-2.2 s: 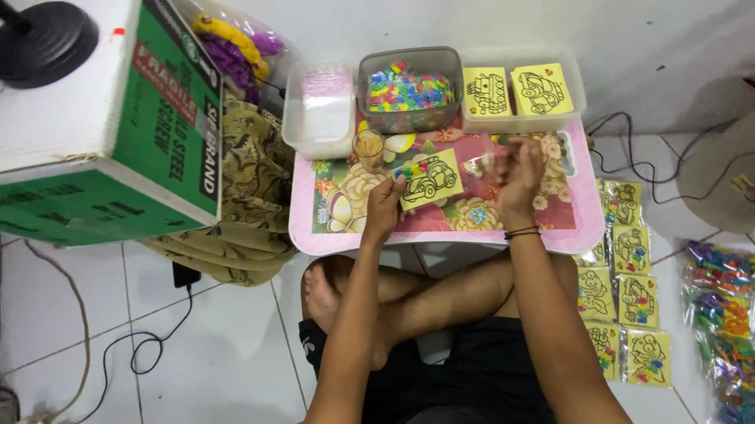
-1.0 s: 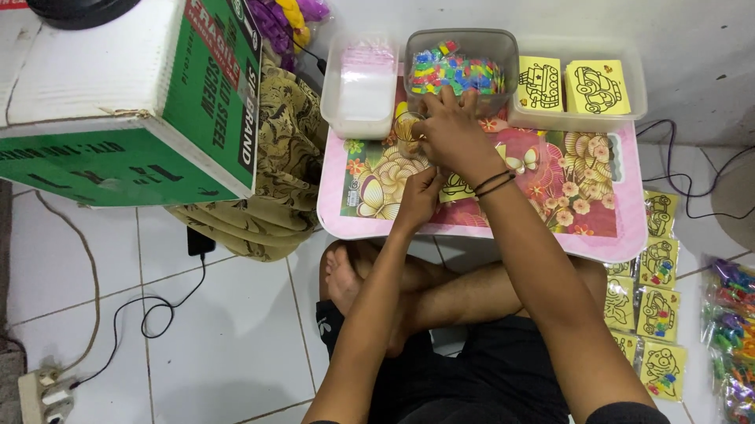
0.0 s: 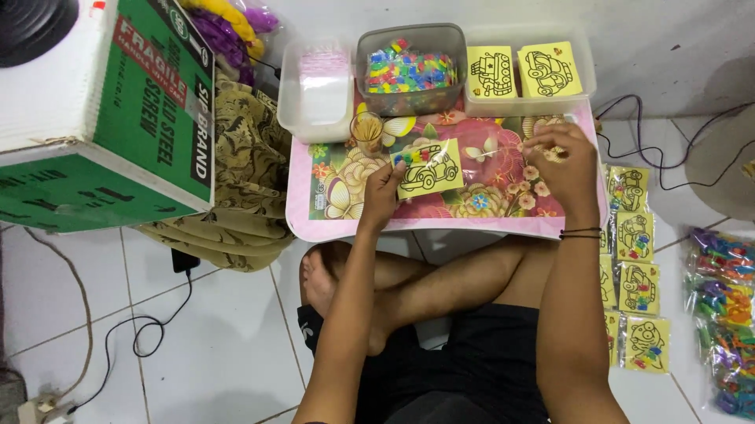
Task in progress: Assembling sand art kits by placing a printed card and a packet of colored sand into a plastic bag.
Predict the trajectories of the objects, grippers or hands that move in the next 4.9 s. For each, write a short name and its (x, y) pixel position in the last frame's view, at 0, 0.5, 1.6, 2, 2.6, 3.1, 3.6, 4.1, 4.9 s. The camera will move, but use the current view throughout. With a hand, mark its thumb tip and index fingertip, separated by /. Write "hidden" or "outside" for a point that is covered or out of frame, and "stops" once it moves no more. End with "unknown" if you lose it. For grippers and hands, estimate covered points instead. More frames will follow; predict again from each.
bagged yellow car card with sand packet: (428, 168) (430, 176) (430, 176) (428, 176) (428, 177) (427, 178) (424, 164) (438, 160) (457, 167)
left hand: (403, 162)/(409, 181) (398, 166)/(407, 179) (409, 166)/(412, 183) (407, 165)/(411, 181) (405, 167)/(409, 182) (406, 167)/(409, 182) (399, 159)/(404, 180) (415, 168)/(415, 192) (435, 189)/(427, 199)
right hand: (525, 152)/(527, 144) (474, 181)/(475, 167) (440, 188)/(445, 182) (440, 193)/(439, 183) (434, 190)/(435, 173) (437, 189)/(439, 175) (453, 175)/(488, 134) (490, 148)/(510, 131) (486, 153)/(538, 121)

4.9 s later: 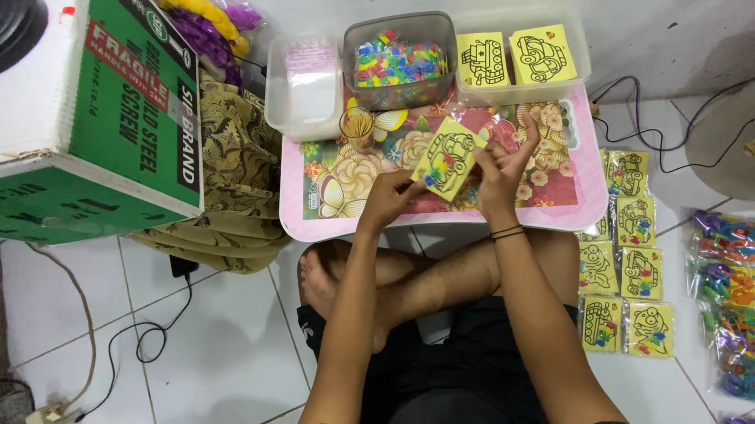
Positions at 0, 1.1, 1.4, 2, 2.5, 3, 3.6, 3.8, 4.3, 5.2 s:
bagged yellow car card with sand packet: (448, 160) (435, 187) (433, 188) (435, 186) (442, 185) (439, 184) (432, 181) (430, 176) (461, 162) (676, 217)
left hand: (427, 183)/(419, 193) (411, 172)/(407, 144) (412, 174)/(412, 151) (411, 173)/(411, 151) (408, 164)/(410, 173) (407, 164)/(397, 164) (409, 169)/(402, 172) (405, 168)/(402, 156) (403, 164)/(401, 143) (410, 164)/(412, 162)
right hand: (478, 145)/(529, 111) (459, 158)/(455, 151) (454, 161)/(449, 152) (457, 156)/(458, 160) (460, 152)/(462, 158) (461, 151)/(464, 158) (452, 166)/(460, 147) (450, 165)/(453, 157) (483, 151)/(484, 144) (707, 220)/(711, 212)

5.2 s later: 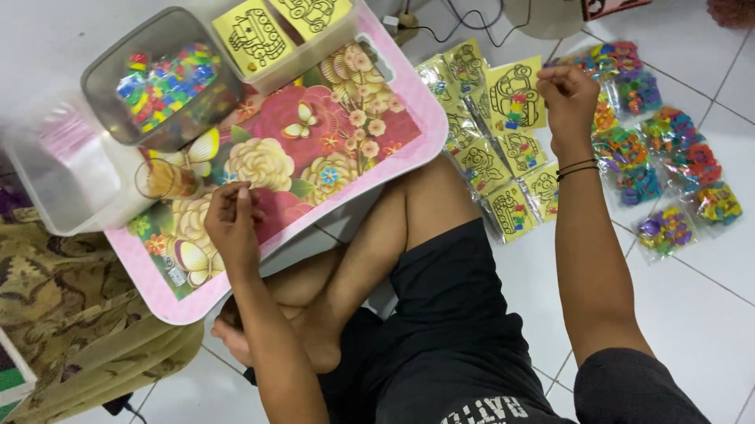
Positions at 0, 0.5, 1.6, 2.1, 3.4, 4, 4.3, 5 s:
bagged yellow car card with sand packet: (517, 95) (543, 176) (539, 188) (539, 189) hidden hidden hidden (534, 217)
clear plastic bag: hidden hidden hidden hidden hidden (116, 149) (111, 150) (192, 146)
left hand: (244, 191)/(247, 185) (246, 193)/(250, 189) (251, 193)/(255, 189) (250, 192)/(255, 188) (256, 193)/(258, 186) (262, 208)/(263, 221) (260, 205)/(264, 210) (208, 194)/(252, 178)
right hand: (541, 85)/(540, 76) (557, 156)/(556, 146) (541, 183)/(540, 180) (548, 180)/(542, 176) (88, 161)/(76, 156) (125, 154)/(122, 158) (132, 155)/(122, 154) (218, 136)/(217, 128)

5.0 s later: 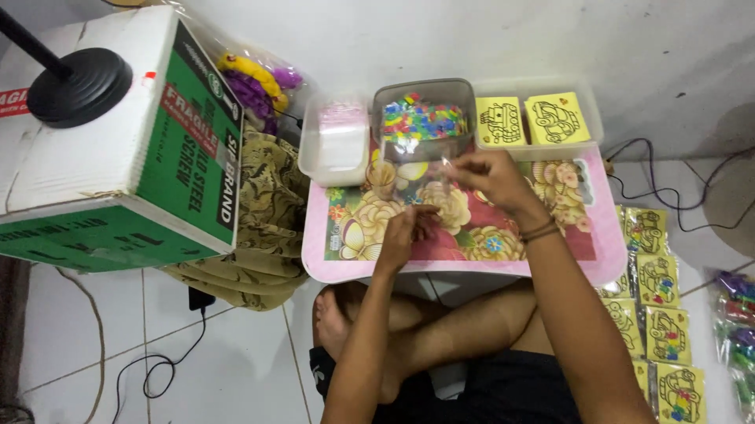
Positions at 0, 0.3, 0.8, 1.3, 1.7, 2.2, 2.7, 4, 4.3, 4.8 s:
clear plastic bag: (427, 170) (445, 210) (448, 232) (449, 231) (449, 233) (451, 232) (451, 232) (449, 225) (451, 221) (456, 223)
left hand: (410, 205)/(439, 212) (422, 206)/(433, 217) (436, 226)/(435, 238) (437, 224)/(438, 230) (438, 227)/(434, 231) (440, 226)/(433, 230) (426, 213)/(436, 212) (432, 218)/(434, 203) (433, 220)/(440, 219) (444, 227)/(444, 239)
right hand: (451, 173)/(450, 168) (474, 215)/(471, 211) (466, 208)/(455, 215) (456, 207)/(458, 207) (464, 205)/(464, 203) (454, 220)/(451, 202) (470, 205)/(471, 209) (484, 191)/(465, 196) (465, 196)/(464, 205) (464, 202)/(463, 217)

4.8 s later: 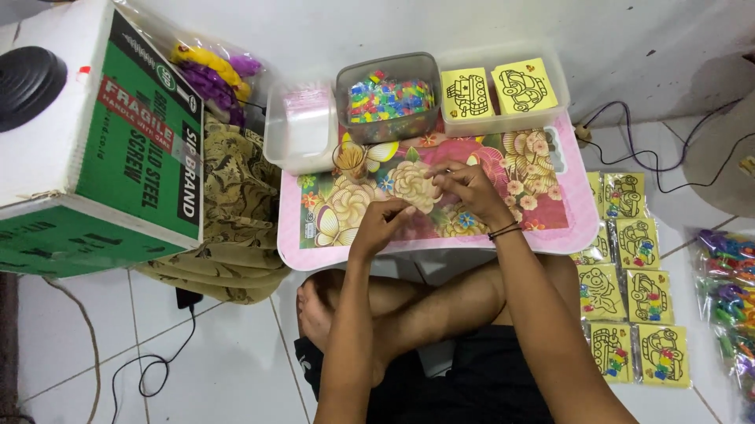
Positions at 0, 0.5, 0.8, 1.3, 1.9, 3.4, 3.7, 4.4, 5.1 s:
yellow card with car drawing: (524, 87) (524, 87) (524, 87) (524, 87) (524, 87) (524, 87) (524, 87) (522, 85) (520, 114)
left hand: (415, 207)/(417, 219) (415, 210)/(413, 223) (415, 206)/(413, 220) (413, 203)/(411, 213) (409, 198)/(410, 212) (410, 196)/(410, 203) stops
right hand: (433, 181)/(434, 196) (449, 162)/(442, 189) (449, 165)/(441, 185) (447, 163)/(448, 180) (447, 166)/(441, 181) (520, 97)/(513, 83) (524, 103)/(513, 82) (521, 107)/(532, 91) (533, 100)/(532, 92)

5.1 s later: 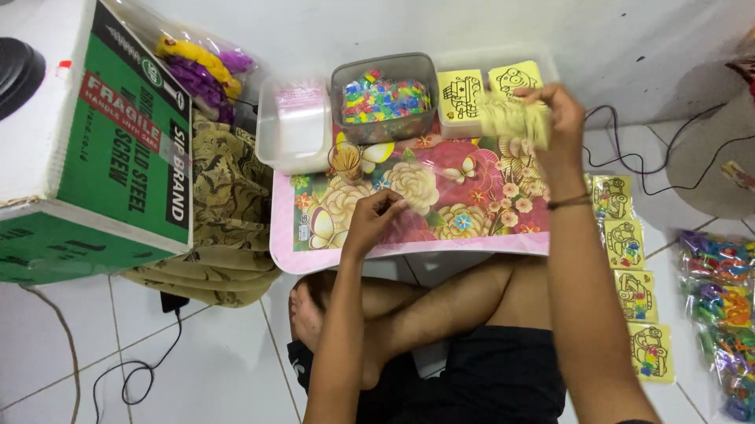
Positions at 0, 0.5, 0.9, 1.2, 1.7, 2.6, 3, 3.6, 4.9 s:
clear plastic bag: (419, 205) (420, 212) (414, 212) (411, 212) (413, 215) (417, 219) (419, 220) (418, 218) (412, 225)
yellow card with car drawing: (516, 119) (481, 158) (468, 151) (457, 167) (449, 176) (445, 179) (440, 190) (435, 190) (422, 213)
right hand: (528, 106)/(528, 97) (510, 156)/(508, 141) (479, 159)/(504, 136) (480, 162)/(491, 143) (469, 165)/(476, 146) (465, 163)/(469, 148) (456, 172)/(462, 160) (454, 175)/(461, 165) (453, 180)/(440, 182)

